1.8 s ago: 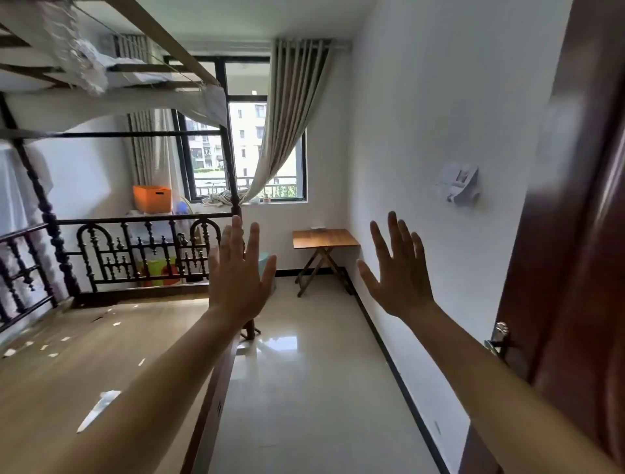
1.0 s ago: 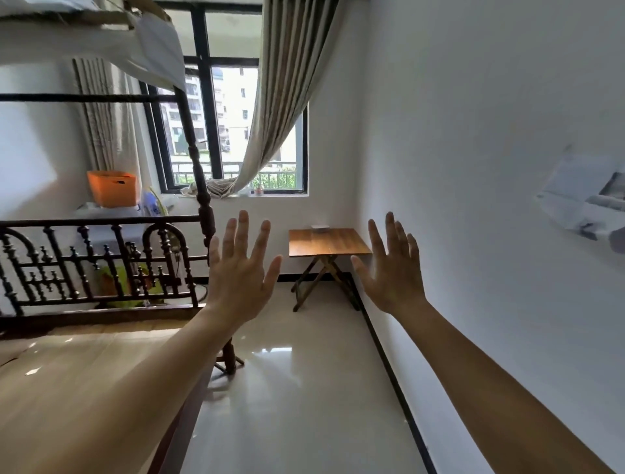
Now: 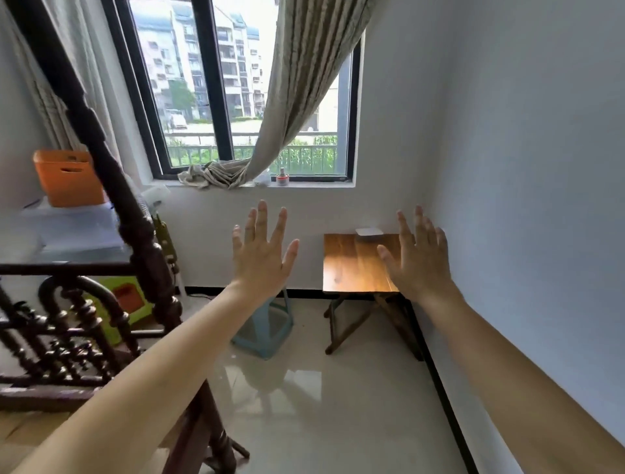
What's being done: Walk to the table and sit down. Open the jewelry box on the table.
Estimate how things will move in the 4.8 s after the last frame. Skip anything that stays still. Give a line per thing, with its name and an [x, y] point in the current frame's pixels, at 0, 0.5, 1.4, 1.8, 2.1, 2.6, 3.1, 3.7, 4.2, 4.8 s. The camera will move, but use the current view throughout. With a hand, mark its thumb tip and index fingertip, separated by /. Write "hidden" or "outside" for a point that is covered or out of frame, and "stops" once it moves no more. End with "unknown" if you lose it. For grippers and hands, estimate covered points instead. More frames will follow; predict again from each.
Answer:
clear jewelry box with white lid: [369, 235] [369, 235] [369, 235] [369, 235] [369, 235] [369, 235] [369, 235] [369, 235] [367, 235] [348, 251]
left hand: [294, 241]/[279, 209] [289, 197]/[279, 182] [325, 169]/[325, 160] [352, 172]/[355, 165] [365, 199]/[370, 197] [363, 247]/[369, 245] [357, 249]/[365, 247] [347, 240]/[354, 234] [356, 243]/[362, 236] [333, 248]/[340, 248]
right hand: [381, 245]/[400, 212] [337, 202]/[347, 184] [352, 180]/[363, 170] [371, 184]/[383, 176] [382, 208]/[396, 206] [369, 255]/[381, 257] [360, 256]/[371, 257] [338, 257]/[350, 261] [339, 257]/[350, 261] [336, 257]/[347, 253]

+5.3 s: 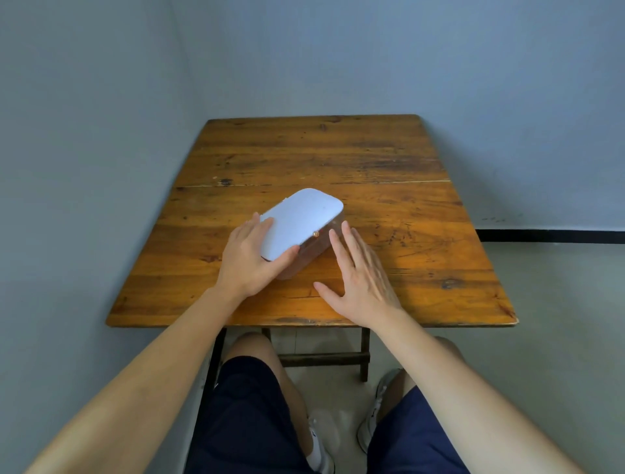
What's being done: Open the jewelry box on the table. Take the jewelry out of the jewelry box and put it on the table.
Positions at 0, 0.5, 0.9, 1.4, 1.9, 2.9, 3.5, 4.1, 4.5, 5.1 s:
clear jewelry box with white lid: [298, 231] [298, 239] [300, 241] [300, 242] [274, 239] [275, 247] stops
thin necklace with silver flower pendant: hidden hidden [273, 227] [273, 227] [273, 227] [264, 227] [276, 223] [279, 206] [343, 183] [410, 242]
silver necklace with pale blue pendant: hidden [311, 227] [311, 227] [311, 227] [311, 227] [294, 234] [291, 231] [313, 220] [392, 210] [448, 282]
left hand: [294, 246]/[269, 218] [281, 214]/[273, 202] [264, 182]/[241, 166] [264, 215]/[241, 200] [243, 211]/[220, 197] [278, 233]/[275, 222] [281, 231]/[281, 229] [279, 209]/[281, 212] [333, 185]/[334, 190] [400, 239]/[402, 243]
right hand: [316, 280]/[335, 228] [308, 290]/[319, 246] [308, 295]/[315, 258] [305, 293]/[308, 240] [293, 292]/[324, 223] [301, 235]/[301, 224] [293, 231]/[297, 228] [317, 195]/[316, 195] [410, 168]/[408, 168] [455, 261]/[452, 260]

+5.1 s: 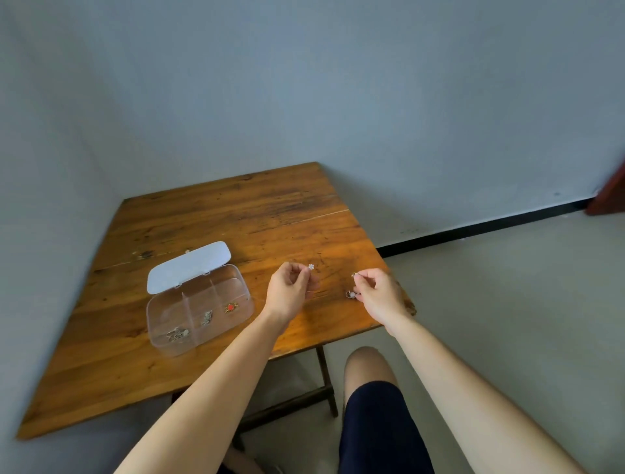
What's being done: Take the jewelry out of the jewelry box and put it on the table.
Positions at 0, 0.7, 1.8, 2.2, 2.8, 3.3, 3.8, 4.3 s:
thin necklace with silver flower pendant: [311, 268] [310, 304] stops
silver chain with round white pendant: [177, 334] [177, 334] [173, 333] [180, 329] [182, 327] [187, 294] [234, 240] [268, 227]
gold necklace with red pendant: [230, 307] [230, 307] [231, 308] [232, 309] [227, 306] [248, 276] [286, 193] [327, 172]
left hand: [306, 268]/[309, 271] [271, 297]/[278, 285] [186, 333]/[187, 326] [181, 327]/[186, 323] [184, 321]/[187, 324] [184, 288]/[189, 287] [215, 178]/[221, 180] [271, 177]/[271, 175]
right hand: [356, 274]/[356, 274] [346, 281]/[341, 272] [227, 307]/[229, 294] [223, 311]/[228, 299] [221, 296]/[227, 296] [247, 261]/[251, 262] [291, 176]/[294, 181] [326, 164]/[328, 170]

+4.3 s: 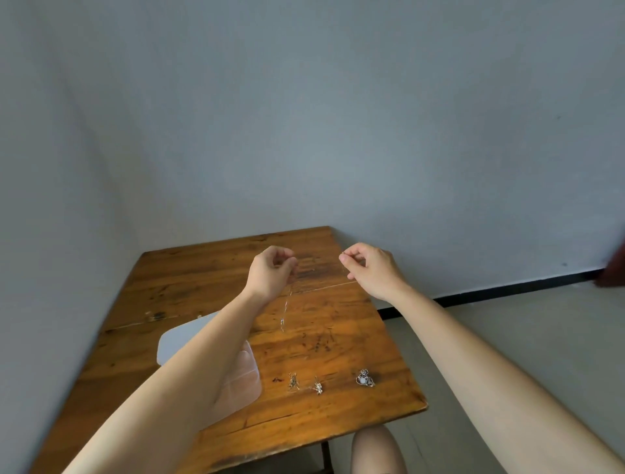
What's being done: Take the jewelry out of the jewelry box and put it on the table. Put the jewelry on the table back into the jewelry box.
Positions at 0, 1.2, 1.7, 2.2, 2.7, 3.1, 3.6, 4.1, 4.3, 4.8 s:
silver chain with round white pendant: [285, 311] [296, 338] stops
gold necklace with red pendant: [344, 260] [340, 337] stops
small silver jewelry piece: [213, 400] [213, 400] [213, 400] [164, 394] [150, 376] [189, 301] [254, 376] stops
left hand: [291, 261]/[291, 259] [188, 386]/[192, 375] [162, 407]/[154, 400] [162, 391]/[161, 387] [145, 375]/[149, 376] [177, 298]/[180, 301] [253, 361]/[254, 361] [252, 371]/[250, 361] [261, 372]/[256, 355] [316, 398]/[299, 373]
right hand: [344, 255]/[345, 259] [236, 361]/[232, 354] [206, 373]/[190, 354] [203, 369]/[185, 349] [184, 365]/[185, 337] [240, 351]/[246, 323] [287, 400]/[309, 351] [285, 404]/[308, 349] [303, 387]/[324, 340] [353, 390]/[371, 369]

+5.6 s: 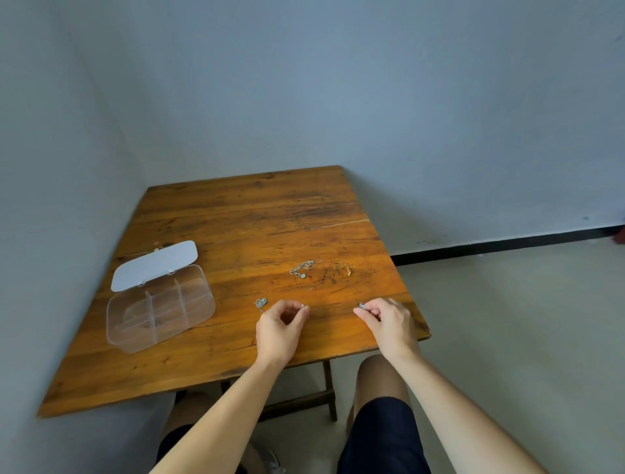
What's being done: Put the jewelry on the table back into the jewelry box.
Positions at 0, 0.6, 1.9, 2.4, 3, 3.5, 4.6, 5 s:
thin necklace with silver flower pendant: [305, 308] [134, 249] [170, 303] stops
silver necklace with pale blue pendant: [363, 307] [247, 257] [196, 289] stops
silver chain with round white pendant: [303, 269] [303, 269] [303, 269] [303, 269] [303, 269] [296, 270] [199, 264] [202, 309]
small silver jewelry piece: [261, 303] [261, 303] [261, 303] [261, 303] [264, 300] [265, 301] [159, 305] [167, 313]
left hand: [308, 307]/[305, 309] [141, 248]/[137, 250] [162, 292]/[158, 283] [221, 286]/[220, 275] [262, 301]/[258, 296] [260, 300]/[257, 299] [162, 305]/[159, 296] [170, 312]/[167, 302]
right hand: [357, 312]/[366, 313] [239, 258]/[250, 259] [199, 281]/[213, 274] [272, 285]/[273, 278] [296, 280]/[318, 259] [295, 269]/[300, 267] [202, 257]/[203, 259] [206, 298]/[207, 290]

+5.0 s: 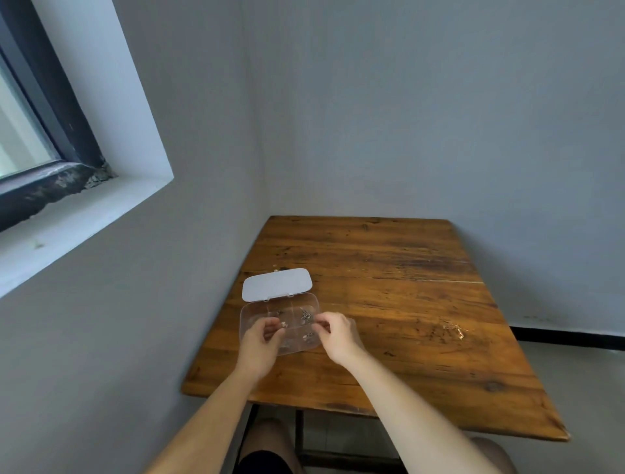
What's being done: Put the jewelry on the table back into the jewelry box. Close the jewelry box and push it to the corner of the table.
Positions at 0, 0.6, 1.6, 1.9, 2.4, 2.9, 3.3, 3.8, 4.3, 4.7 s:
gold necklace with red pendant: [457, 332] [457, 332] [430, 316] [420, 280] [420, 270] stops
left hand: [284, 330]/[281, 320] [344, 329]/[332, 301] [390, 298]/[374, 276] [392, 294]/[373, 276] [394, 294]/[373, 277] [349, 281]/[335, 265] [266, 286]/[247, 291] [256, 284]/[232, 287] [259, 264]/[225, 263] [252, 295]/[237, 280]
right hand: [314, 325]/[314, 317] [404, 327]/[411, 318] [431, 313]/[433, 316] [425, 272]/[424, 276] [413, 269]/[421, 263] [383, 289]/[392, 276] [296, 318]/[316, 293] [295, 341]/[324, 300] [293, 340]/[322, 301] [297, 304]/[324, 262]

